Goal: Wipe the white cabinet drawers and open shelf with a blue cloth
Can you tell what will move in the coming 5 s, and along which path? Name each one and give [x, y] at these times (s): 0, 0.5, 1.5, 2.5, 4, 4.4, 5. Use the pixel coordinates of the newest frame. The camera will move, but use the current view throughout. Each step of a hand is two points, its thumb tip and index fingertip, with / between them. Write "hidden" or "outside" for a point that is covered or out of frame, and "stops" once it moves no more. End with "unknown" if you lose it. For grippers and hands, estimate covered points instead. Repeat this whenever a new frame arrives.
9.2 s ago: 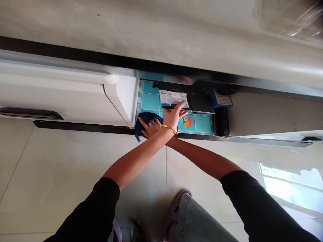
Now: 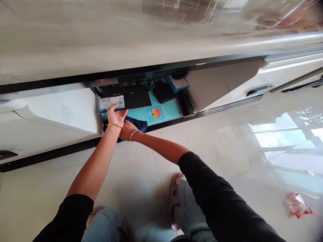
dark blue cloth: [132, 125] [156, 120] [147, 124] [160, 124] hidden hidden hidden
black router with white label: [125, 97] [118, 101] [127, 103] [141, 99] stops
left hand: [118, 105]/[116, 103] [115, 106]/[114, 105] [119, 109]/[124, 117] [165, 93]/[159, 96] [161, 88]/[158, 89] [160, 88]/[156, 89] [157, 88]/[153, 91]
right hand: [115, 133]/[116, 131] [152, 127]/[146, 120] [143, 131]/[130, 132] [153, 131]/[143, 132] unknown

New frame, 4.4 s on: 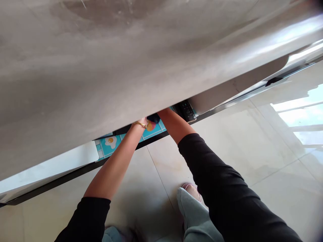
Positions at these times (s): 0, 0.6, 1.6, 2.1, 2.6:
dark blue cloth: hidden hidden [152, 131] [156, 124] [154, 131]
small black set-top box: hidden [151, 102] [149, 92] [147, 95] hidden

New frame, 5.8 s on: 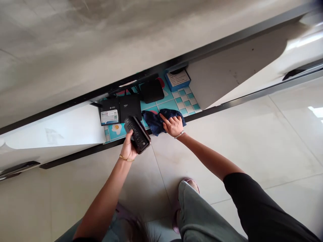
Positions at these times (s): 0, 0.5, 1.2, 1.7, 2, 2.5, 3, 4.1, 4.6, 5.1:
dark blue cloth: [161, 120] [156, 123] [147, 126] [162, 121] [168, 117] [169, 118] [164, 115] [121, 157] [147, 126] [175, 120]
black remote controls: [137, 134] [118, 127] [116, 129] [115, 126] stops
left hand: [133, 129]/[138, 128] [112, 122]/[118, 121] [111, 126]/[113, 125] unknown
right hand: [163, 123]/[160, 114] [134, 127]/[136, 124] [136, 116]/[138, 115] [160, 114]/[161, 114] [172, 110]/[173, 112] [173, 110]/[174, 111] [157, 128]/[154, 117] [119, 168]/[121, 168] [147, 134]/[139, 132] [177, 124]/[170, 119]

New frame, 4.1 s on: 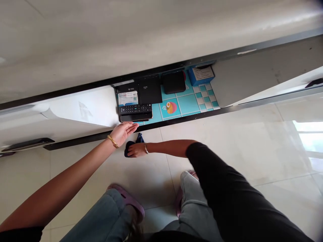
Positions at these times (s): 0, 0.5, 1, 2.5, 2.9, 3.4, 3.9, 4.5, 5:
dark blue cloth: [132, 145] [164, 117] [190, 115] [209, 118] [205, 123] [209, 120] [201, 122] [205, 121] [200, 122]
left hand: [132, 124]/[132, 122] [158, 119]/[160, 119] [180, 116]/[180, 113] [187, 115]/[186, 111] [183, 109]/[183, 105] [190, 111]/[190, 106] [184, 119]/[183, 115] [186, 123]/[185, 118] [189, 124]/[187, 121]
right hand: [130, 155]/[131, 156] [163, 125]/[155, 122] [193, 119]/[186, 113] [201, 125]/[195, 116] [211, 124]/[206, 115] [209, 124]/[203, 115] [202, 127]/[198, 116] [201, 127]/[200, 114] [195, 129]/[193, 118]

